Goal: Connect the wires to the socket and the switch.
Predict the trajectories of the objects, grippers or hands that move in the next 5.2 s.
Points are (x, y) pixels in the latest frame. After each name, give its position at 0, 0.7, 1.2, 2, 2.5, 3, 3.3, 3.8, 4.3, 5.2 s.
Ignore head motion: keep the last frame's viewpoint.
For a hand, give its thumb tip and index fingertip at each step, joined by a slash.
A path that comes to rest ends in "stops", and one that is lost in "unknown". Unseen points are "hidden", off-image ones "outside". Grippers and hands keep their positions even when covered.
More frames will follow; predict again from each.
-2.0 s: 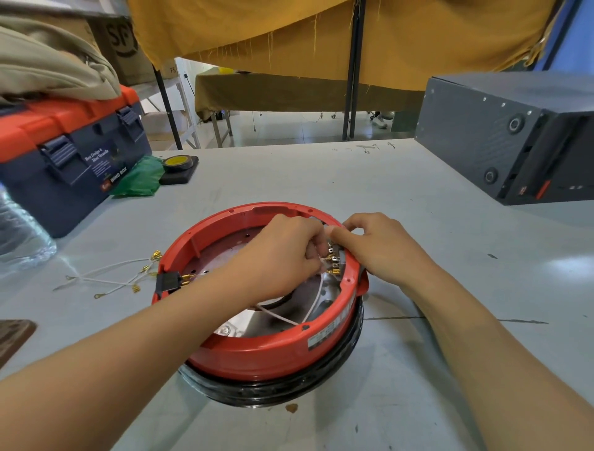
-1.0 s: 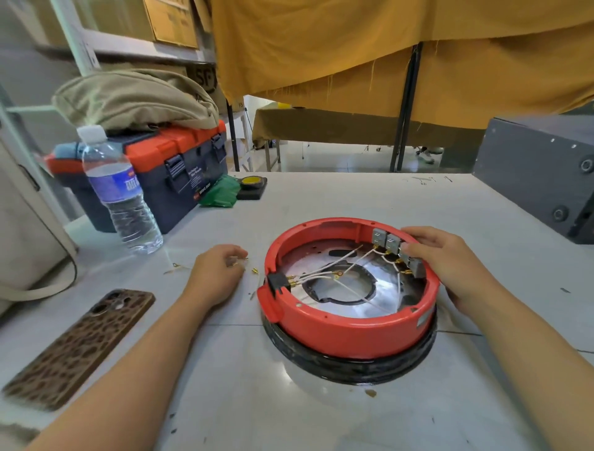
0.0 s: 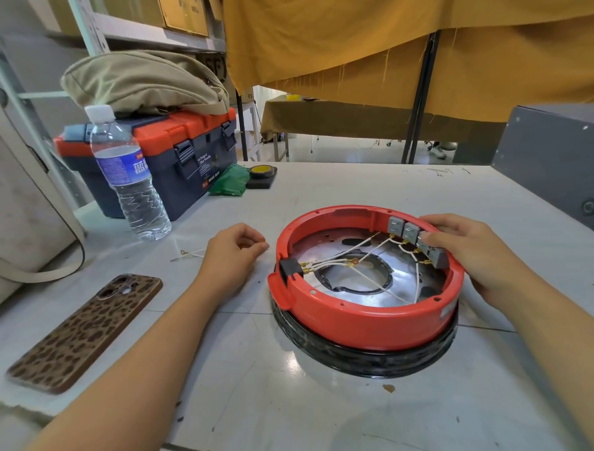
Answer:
red and black round cooker base: (366, 289) (362, 294) (357, 308) (354, 315) stops
short white jumper wire: hidden (275, 231) (331, 237) (381, 270) (385, 277) (386, 280) (384, 279) (386, 279) (389, 277) (402, 283)
left hand: (266, 243)/(263, 243) (288, 221)/(273, 218) (345, 214)/(350, 215) (396, 248)/(399, 249) (393, 257)/(397, 258) (396, 256)/(400, 258) (393, 253)/(395, 257) (395, 255)/(395, 259) (400, 252)/(394, 260) (421, 267)/(411, 265)
right hand: (421, 238)/(413, 221) (422, 241)/(411, 219) (414, 229)/(412, 231) (414, 236)/(401, 221) (412, 234)/(401, 220) (412, 235)/(402, 220) (413, 235)/(401, 220) (414, 235)/(402, 220) (413, 236)/(402, 229) (415, 235)/(403, 229)

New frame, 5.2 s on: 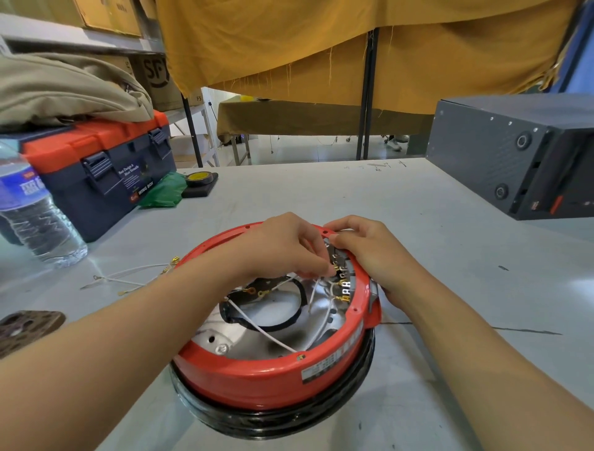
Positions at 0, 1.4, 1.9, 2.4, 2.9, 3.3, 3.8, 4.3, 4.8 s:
red and black round cooker base: (273, 327) (272, 325) (271, 324) (272, 324) (272, 322) (284, 310) (284, 304) stops
short white jumper wire: (314, 288) (321, 286) (325, 286) (327, 275) (321, 259) stops
long white wire with several brass terminals: hidden (147, 285) (147, 285) (147, 285) hidden hidden hidden (139, 268) (145, 291)
left hand: (333, 270)/(326, 268) (334, 263)/(328, 269) (335, 260)/(329, 267) (332, 257)/(324, 262) (269, 223)/(276, 226) (170, 249)/(180, 243) (173, 271)/(176, 269) (173, 261)/(175, 259) (181, 280)/(170, 254)

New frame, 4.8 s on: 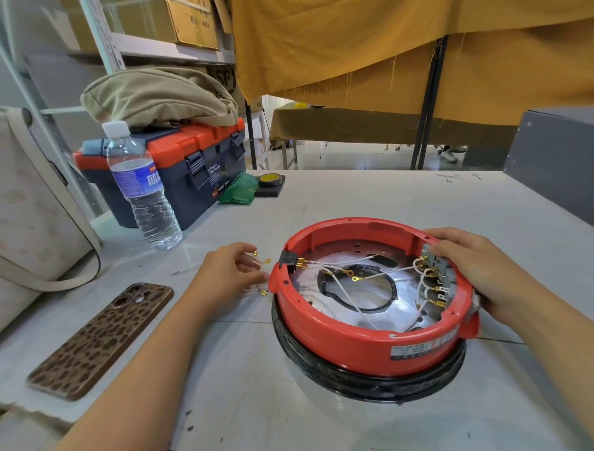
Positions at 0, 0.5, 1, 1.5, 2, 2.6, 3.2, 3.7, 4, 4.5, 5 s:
red and black round cooker base: (371, 307) (371, 307) (372, 307) (368, 305) (358, 304) (359, 305) (358, 306) (355, 306) stops
white wire with brass terminals: hidden hidden (183, 284) (242, 239) (298, 226) (365, 241) (401, 257) (409, 264) (408, 271) (412, 275) hidden
long white wire with several brass terminals: (255, 277) (262, 292) stops
left hand: (270, 272)/(259, 247) (238, 256)/(243, 250) (238, 249)/(241, 254) (256, 234)/(265, 228) (329, 225)/(336, 225) (411, 256)/(419, 257) (420, 269)/(421, 267) (427, 267)/(431, 263) (421, 276)/(428, 272) (426, 277)/(433, 276) (421, 278)/(424, 264)

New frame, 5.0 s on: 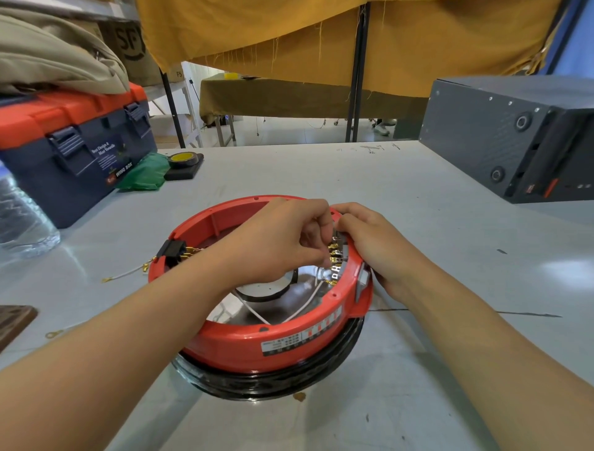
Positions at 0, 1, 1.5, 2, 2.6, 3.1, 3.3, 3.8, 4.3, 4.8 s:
red and black round cooker base: (261, 296) (262, 295) (270, 284) (276, 282) (276, 281) (275, 282) (272, 283) (268, 287) stops
white wire with brass terminals: (128, 272) (128, 272) (124, 262) (120, 252) (126, 238) (133, 222) (155, 216) (298, 235) (316, 255) (320, 258)
left hand: (328, 258)/(328, 242) (333, 256)/(332, 244) (265, 209)/(266, 206) (133, 256)/(149, 250) (155, 254)/(157, 257) (174, 224)/(169, 219) (203, 220)/(209, 214) (313, 235)/(315, 233) (327, 249)/(326, 248) (329, 250)/(331, 249)
right hand: (336, 221)/(316, 216) (333, 221)/(316, 217) (333, 222)/(328, 213) (332, 226)/(317, 212) (334, 224)/(317, 209) (330, 221)/(330, 213) (329, 224)/(327, 215) (330, 224)/(320, 214) stops

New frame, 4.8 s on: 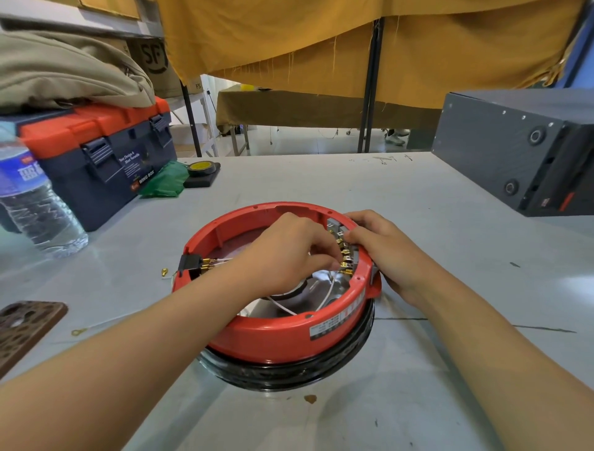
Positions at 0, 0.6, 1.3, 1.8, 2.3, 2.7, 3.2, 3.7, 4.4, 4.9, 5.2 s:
red and black round cooker base: (278, 294) (278, 294) (278, 293) (278, 293) (278, 294) (278, 293) (274, 293) (275, 293) (276, 292) (290, 293) (302, 302)
white wire with brass terminals: (332, 266) hidden hidden hidden hidden (333, 262) (333, 258) hidden hidden (261, 271) (261, 271)
left hand: (341, 259)/(343, 258) (343, 261)/(344, 263) (344, 260)/(345, 261) (346, 261)/(345, 262) (348, 262)/(345, 263) (347, 258)/(343, 255) (341, 251)/(352, 248) (329, 235)/(358, 220) (328, 234)/(355, 221) (235, 216)/(249, 209) (183, 233)/(200, 223)
right hand: (343, 233)/(334, 222) (342, 232)/(333, 221) (343, 232)/(333, 222) (349, 203)/(334, 224) (363, 195)/(335, 209) (368, 192)/(330, 222) (384, 190)/(339, 225) (385, 200)/(342, 221) (357, 207)/(335, 225) (349, 232)/(339, 221) (349, 229)/(346, 216)

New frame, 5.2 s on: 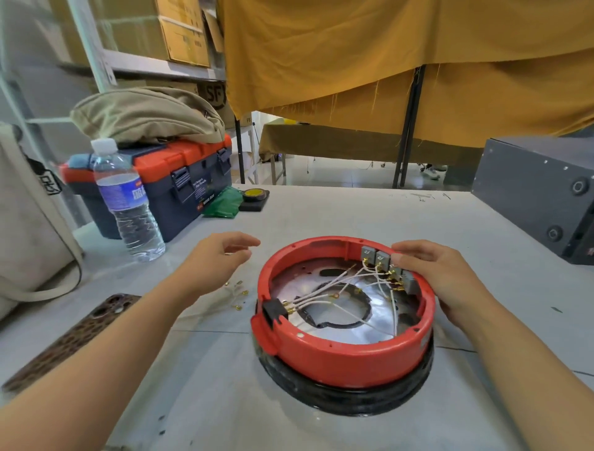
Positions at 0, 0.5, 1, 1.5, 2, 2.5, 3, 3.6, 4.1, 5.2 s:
red and black round cooker base: (344, 321) (337, 334) (337, 335) (327, 331) (318, 333) (323, 337) (326, 337) (325, 337) stops
long white wire with several brass terminals: (229, 299) (224, 298) (227, 274) (261, 242) (337, 284) (353, 284) (354, 286) (356, 286) (359, 286) (375, 292)
left hand: (249, 250)/(263, 243) (236, 284)/(237, 288) (236, 264)/(235, 258) (267, 221)/(270, 222) (334, 253)/(339, 249) (352, 271)/(355, 266) (353, 270)/(352, 261) (356, 267)/(354, 258) (355, 265)/(356, 258) (366, 269)/(364, 274)
right hand: (391, 259)/(389, 248) (377, 264)/(370, 250) (378, 264)/(371, 251) (380, 265)/(365, 242) (380, 262)/(363, 245) (376, 260)/(364, 253) (377, 261)/(364, 253) (378, 259)/(361, 244) stops

